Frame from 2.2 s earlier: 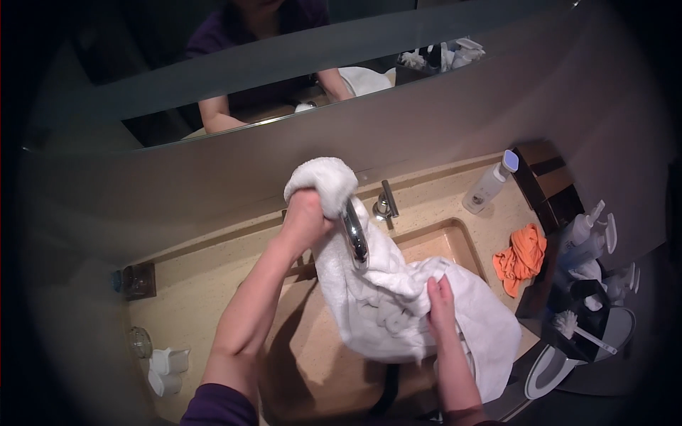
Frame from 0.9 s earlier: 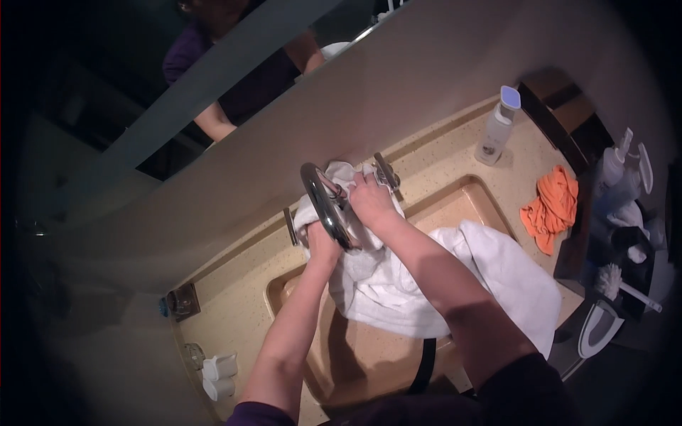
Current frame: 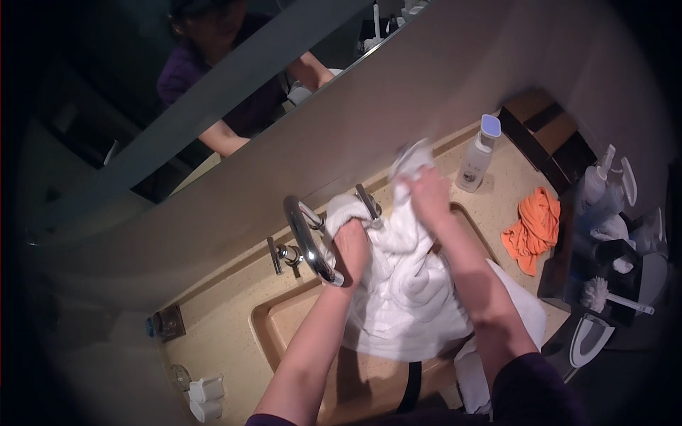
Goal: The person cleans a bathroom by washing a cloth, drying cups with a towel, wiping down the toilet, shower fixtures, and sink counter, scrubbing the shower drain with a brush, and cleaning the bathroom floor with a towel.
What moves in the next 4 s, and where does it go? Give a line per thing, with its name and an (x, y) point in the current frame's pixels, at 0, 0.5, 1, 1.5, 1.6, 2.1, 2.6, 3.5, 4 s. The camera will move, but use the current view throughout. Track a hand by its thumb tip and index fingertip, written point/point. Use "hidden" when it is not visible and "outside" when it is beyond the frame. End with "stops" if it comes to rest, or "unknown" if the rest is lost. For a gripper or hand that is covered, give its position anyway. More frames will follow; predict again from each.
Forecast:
large white towel: (410, 293) (419, 294) (459, 321) (486, 33) outside (439, 229) (449, 335) outside hidden
left hand: (357, 227)/(358, 218) (362, 256)/(358, 248) (417, 312)/(403, 291) (249, 389)/(256, 386) (257, 403)/(262, 399) (281, 394)/(290, 391) (297, 310)/(298, 298) unknown
right hand: (416, 188)/(407, 174) (430, 195)/(428, 187) (425, 313)/(426, 283) unknown

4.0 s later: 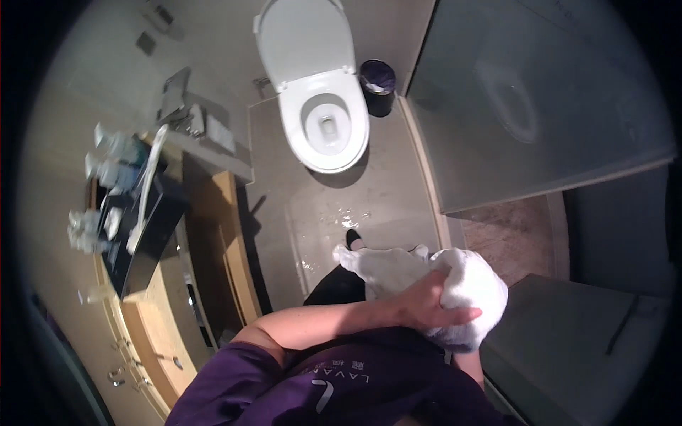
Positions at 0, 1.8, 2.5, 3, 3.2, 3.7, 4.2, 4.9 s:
large white towel: (442, 282) (374, 129) (387, 147) (386, 129) (382, 133) (389, 160) (382, 157) (316, 139)
left hand: (474, 314)/(480, 290) (377, 60)/(381, 65) (379, 63)/(383, 66) (383, 61)/(388, 64) (376, 65)/(380, 67) (379, 75)/(367, 82) (349, 181)/(348, 186) (316, 183)/(318, 185)
right hand: (470, 286)/(453, 277) (358, 109)/(358, 100) (403, 168)/(397, 162) (359, 107)/(363, 98) (360, 123)/(359, 115) (373, 164)/(374, 163) (393, 145)/(392, 141) (342, 196)/(346, 192)

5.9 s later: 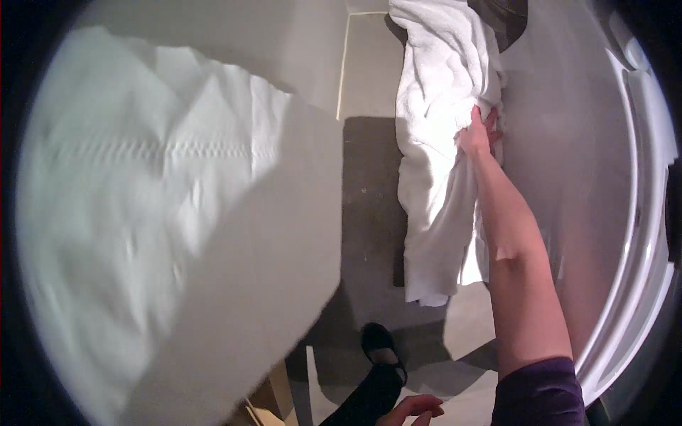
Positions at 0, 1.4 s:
large white towel: (442, 144) (461, 336)
left hand: (444, 417)/(450, 407) (396, 329)/(373, 301)
right hand: (464, 131)/(475, 105) (539, 365)/(540, 352)

